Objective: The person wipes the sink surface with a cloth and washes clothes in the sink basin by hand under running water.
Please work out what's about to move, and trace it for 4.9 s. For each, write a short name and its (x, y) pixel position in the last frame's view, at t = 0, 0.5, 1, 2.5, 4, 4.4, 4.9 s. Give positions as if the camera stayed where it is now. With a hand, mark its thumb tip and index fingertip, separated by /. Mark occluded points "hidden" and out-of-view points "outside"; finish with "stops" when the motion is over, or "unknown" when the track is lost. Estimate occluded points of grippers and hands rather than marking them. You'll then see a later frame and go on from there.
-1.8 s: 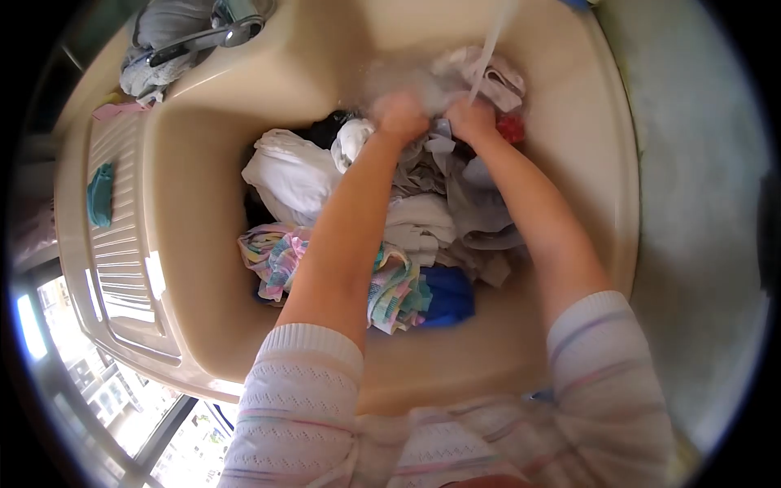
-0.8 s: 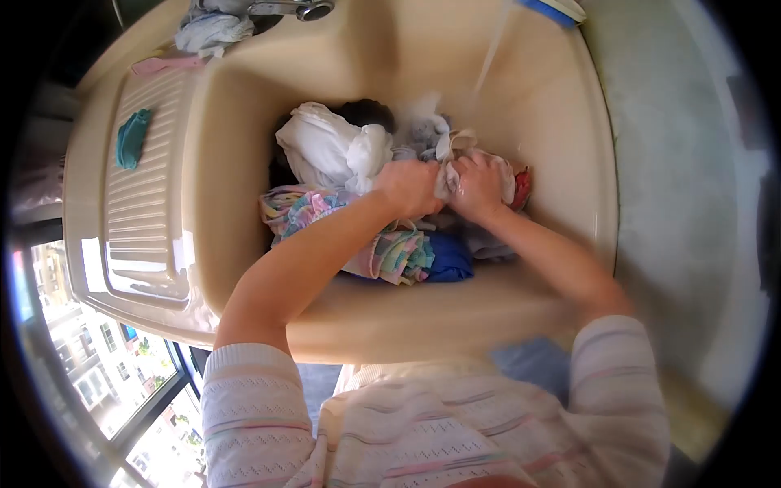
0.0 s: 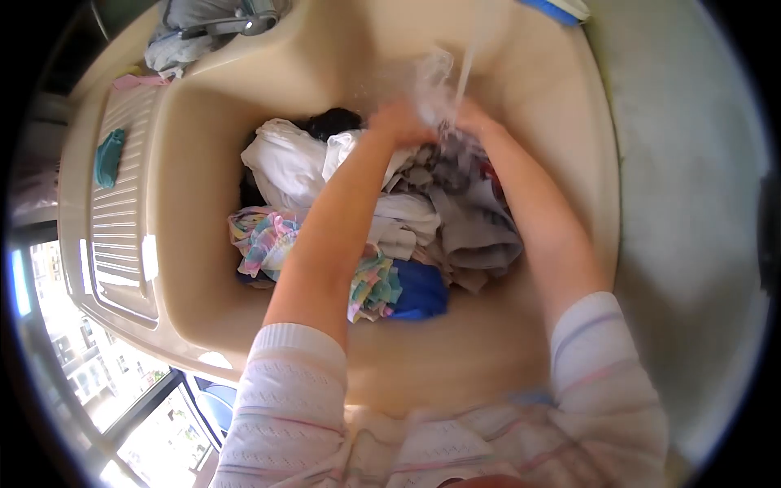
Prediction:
pastel multicolored ruffled garment: (293, 250) (293, 250) (293, 250) (430, 94) hidden (417, 110) (401, 210)
red patterned garment: (494, 181) (492, 149) stops
pale pink garment with straps: (434, 88) (442, 188) (442, 98) hidden hidden hidden (441, 126)
left hand: (431, 138)/(413, 104) (425, 228)/(427, 199) (430, 117)/(417, 96) (418, 103)/(415, 87) (408, 82)/(399, 84) (418, 129)/(401, 103) (393, 231)/(417, 200)
right hand: (428, 101)/(433, 99) (444, 208)/(452, 196) (445, 98)/(448, 101) (437, 109)/(447, 88) (432, 90)/(442, 85) (432, 98)/(445, 94) (438, 214)/(455, 208)

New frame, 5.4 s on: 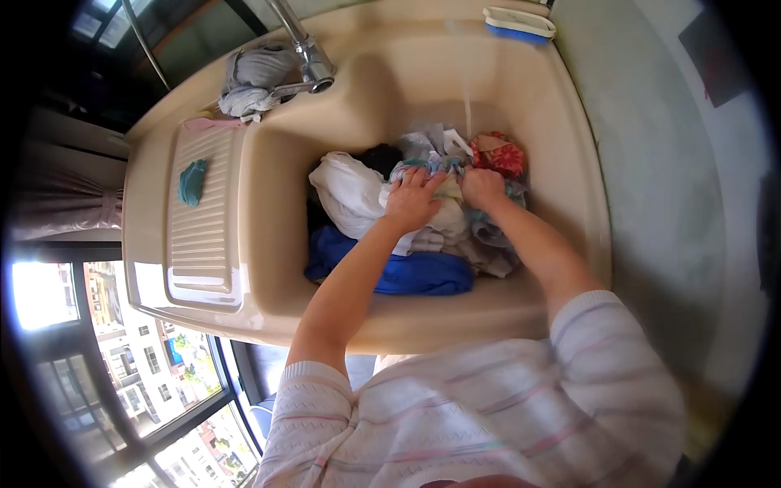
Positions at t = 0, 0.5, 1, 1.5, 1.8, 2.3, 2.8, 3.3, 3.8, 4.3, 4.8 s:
white garment: (350, 195) (350, 195) (350, 195) (350, 195) (369, 215) (376, 201) (411, 133) (412, 130) (433, 161) (423, 172) (416, 171)
pastel multicolored ruffled garment: (442, 174) (446, 181) (430, 178) (432, 183) (456, 189) (462, 172) (557, 211) stops
black garment: (379, 159) (379, 159) (379, 159) (379, 159) (379, 159) (379, 159) (379, 159) (379, 159) (379, 159) (379, 159) (352, 175)
left hand: (437, 203)/(443, 173) (430, 192)/(435, 167) outside outside (371, 193)/(382, 164) (347, 189)/(351, 174) (348, 64)/(344, 43) (421, 158)/(408, 149) (437, 142)/(421, 127) (434, 189)/(429, 171) (352, 171)/(330, 165)
right hand: (459, 178)/(471, 178) (461, 179)/(473, 178) (463, 180)/(473, 180) (463, 179)/(474, 178) (473, 173)/(485, 174) (452, 196)/(455, 160) (491, 70)/(476, 57) (434, 136)/(439, 120) (440, 124)/(444, 144) (445, 178)/(454, 175) (403, 112)/(417, 117)

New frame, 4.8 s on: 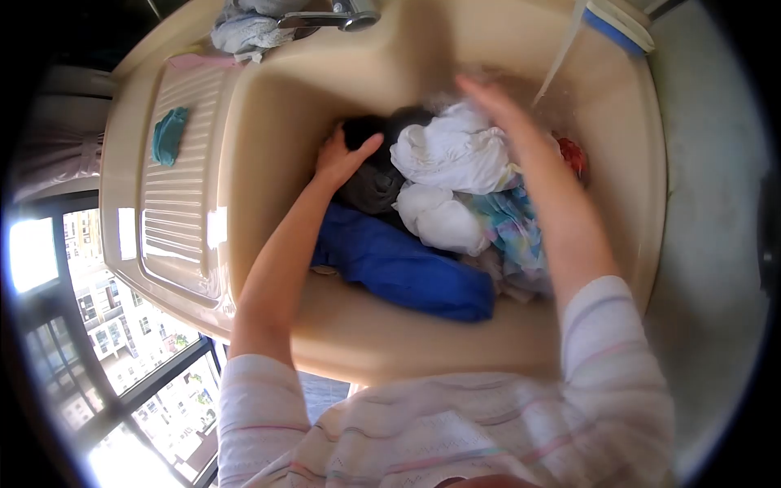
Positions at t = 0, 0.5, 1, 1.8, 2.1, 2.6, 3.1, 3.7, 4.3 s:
white garment: (454, 152) (519, 193) (483, 199) stops
royal blue garment: (403, 266) (403, 266) (403, 266) (403, 266) (403, 266) (403, 266) (429, 216) (413, 306) (425, 209)
black garment: (372, 140) (460, 189) (443, 100) (412, 170) (416, 132) (402, 228) (434, 269) (413, 253) (421, 261)
left hand: (376, 141)/(347, 126) (458, 254)/(451, 215) (365, 133)/(343, 114) (400, 195)/(397, 179) (372, 159)/(356, 117) (411, 284)/(430, 228) (409, 156)/(401, 145) (420, 294)/(422, 225) (418, 148)/(422, 126)
right hand: (456, 78)/(467, 87) (482, 231)/(491, 208) (476, 73)/(480, 82) (421, 169)/(424, 163) (439, 99)/(457, 97) (439, 275)/(439, 248) (431, 135)/(434, 135) (435, 255)/(450, 250) (435, 144)/(445, 138)

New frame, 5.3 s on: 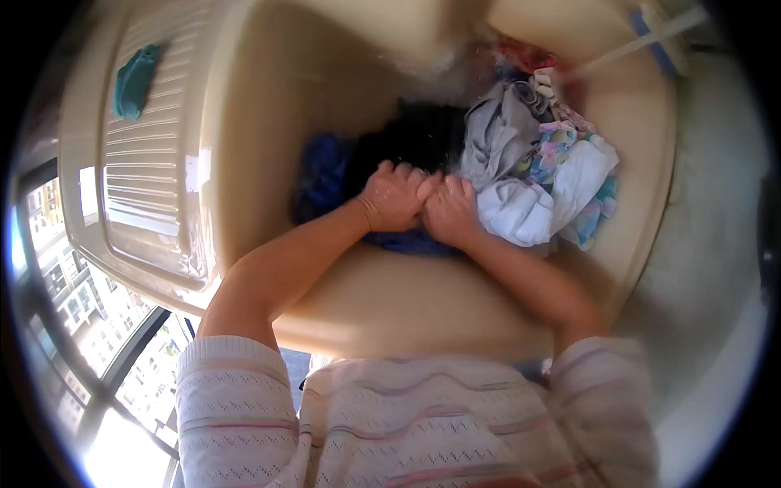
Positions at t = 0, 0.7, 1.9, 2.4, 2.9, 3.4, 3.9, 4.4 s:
white garment: (537, 205) (537, 205) (537, 205) (537, 205) (537, 205) (537, 205) (537, 205) (503, 181)
royal blue garment: (366, 220) (384, 226) (384, 226) (352, 135) (397, 232) (397, 232) (343, 197) (405, 255)
black garment: (409, 146) (386, 139) (386, 169) (418, 198) (387, 176) (388, 183) (388, 189) (365, 173)
left hand: (421, 214)/(438, 173) (414, 175)/(397, 102) (361, 166)/(344, 132) (387, 232)/(388, 162) (383, 119)/(368, 87) (379, 187)/(369, 118) (386, 177)/(377, 140) (340, 163)/(327, 132)
right hand: (424, 207)/(428, 193) (405, 100)/(415, 107) (383, 102)/(387, 100) (408, 132)/(400, 116) (393, 120)/(396, 115) (386, 123)/(403, 132) (400, 164)/(403, 153) (513, 99)/(522, 98)

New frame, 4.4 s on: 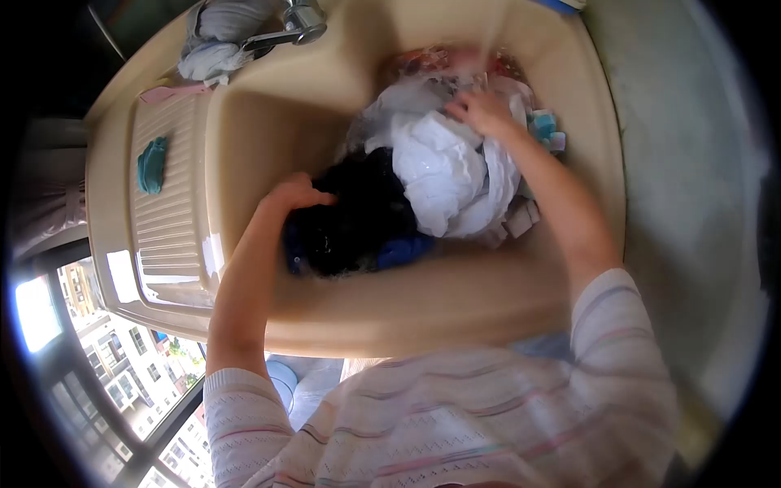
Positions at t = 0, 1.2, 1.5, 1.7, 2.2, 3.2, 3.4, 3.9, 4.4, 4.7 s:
white garment: (449, 173) (424, 245) stops
pastel multicolored ruffled garment: (544, 132) (544, 132) (544, 132) (544, 132) (544, 132) (544, 132) (544, 132) (490, 210) (547, 139) (517, 162)
black garment: (354, 213) (328, 181) stops
gray garment with ribbed waistband: (397, 107) (436, 106) (488, 163) (478, 127) (467, 87) (443, 110) (437, 103) (430, 111) (398, 92) (459, 198)
red patterned garment: (451, 61) (438, 139) (426, 197) (413, 140) (407, 133) (407, 133) (407, 133) (407, 133) (435, 259) hidden
pale pink garment with straps: hidden (470, 148) (460, 259) (450, 201) (457, 164) (457, 164) (457, 164) (457, 189) (530, 160) (446, 140)
left hand: (325, 205)/(312, 185) (442, 130)/(425, 110) (428, 237)/(406, 198) (423, 184)/(402, 164) (457, 91)/(443, 61) (430, 128)/(414, 106) (427, 112)/(410, 90) (428, 136)/(405, 114) (404, 158)/(399, 120) (437, 203)/(429, 147)
right hand: (448, 107)/(459, 104) (460, 116)/(462, 105) (447, 214)/(454, 189) (432, 169)/(438, 156) (476, 71)/(486, 66) (437, 131)/(443, 132) (440, 124)/(447, 111) (470, 196)/(476, 165) (535, 85)/(535, 71) (481, 154)/(473, 138)

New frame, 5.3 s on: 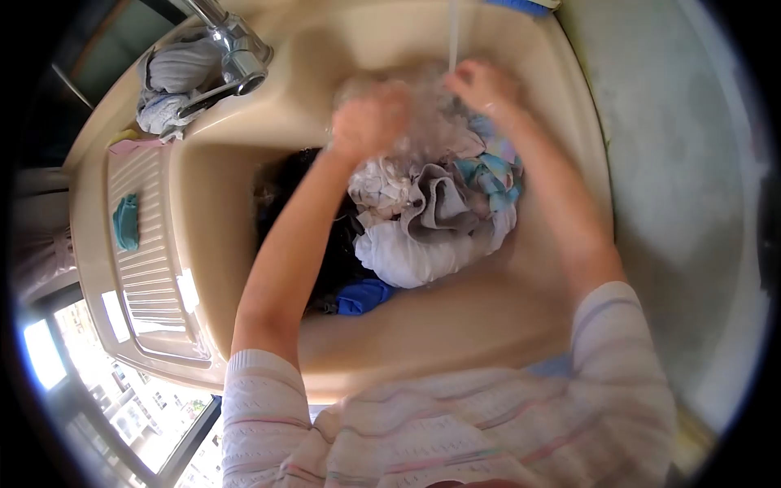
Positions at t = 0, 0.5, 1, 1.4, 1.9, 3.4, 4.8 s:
pastel multicolored ruffled garment: (492, 171) (492, 171) (492, 171) (492, 171) (492, 171) (397, 183) (375, 273)
gray garment with ribbed waistband: (437, 204) (437, 204) (437, 204) (437, 204) (437, 204) (437, 204) (400, 171)
pale pink garment with straps: (421, 128) (428, 212) (417, 151) (409, 164) (432, 247) (435, 271) (414, 232)
left hand: (416, 126)/(402, 100) (412, 258)/(405, 234) (411, 170)/(399, 168) (406, 130)/(395, 95) (417, 288)/(408, 250) (373, 259)/(375, 229) (401, 285)/(386, 266)
right hand: (446, 85)/(454, 81) (430, 243)/(443, 240) (417, 156)/(419, 151) (438, 93)/(454, 78) (439, 262)/(443, 248) (436, 234)/(419, 156) (426, 265)/(435, 242)

